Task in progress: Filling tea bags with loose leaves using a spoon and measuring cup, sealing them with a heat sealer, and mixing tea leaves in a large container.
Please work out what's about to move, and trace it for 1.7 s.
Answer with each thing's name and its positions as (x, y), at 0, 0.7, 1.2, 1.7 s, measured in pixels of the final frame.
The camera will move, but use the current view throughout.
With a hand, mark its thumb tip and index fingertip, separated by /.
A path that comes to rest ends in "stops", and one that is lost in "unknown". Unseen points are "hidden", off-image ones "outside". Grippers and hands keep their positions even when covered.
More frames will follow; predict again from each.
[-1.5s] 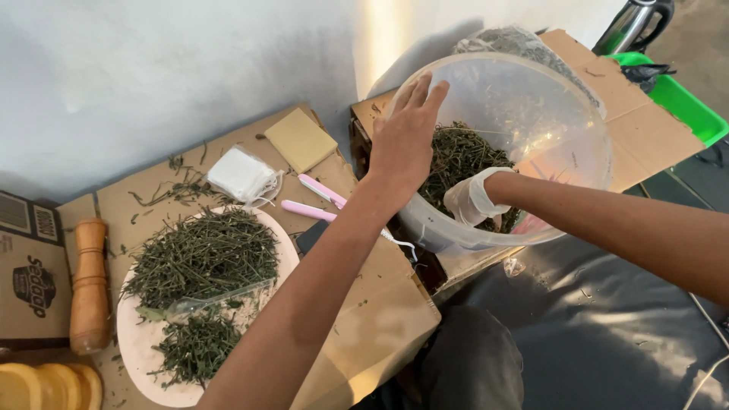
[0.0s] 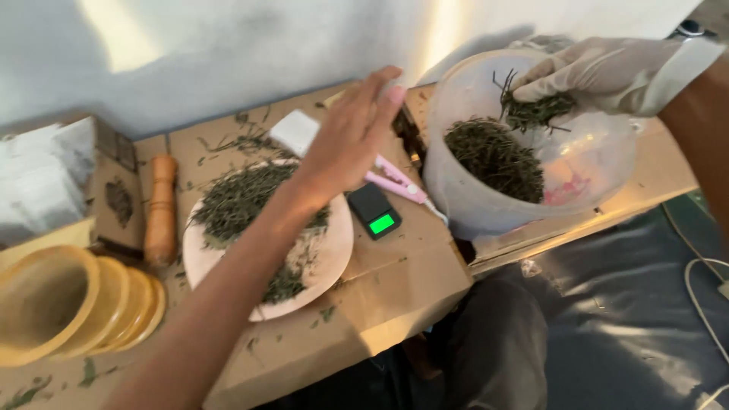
handful of dried green tea leaves: (535, 109) (287, 263) (281, 268) hidden
left hand: (397, 93)/(402, 71) (251, 227)/(261, 206) (266, 223)/(272, 195) (490, 95)/(494, 55)
right hand: (519, 100)/(507, 96) (281, 261)/(287, 241) (295, 224)/(291, 219) (494, 168)/(486, 168)

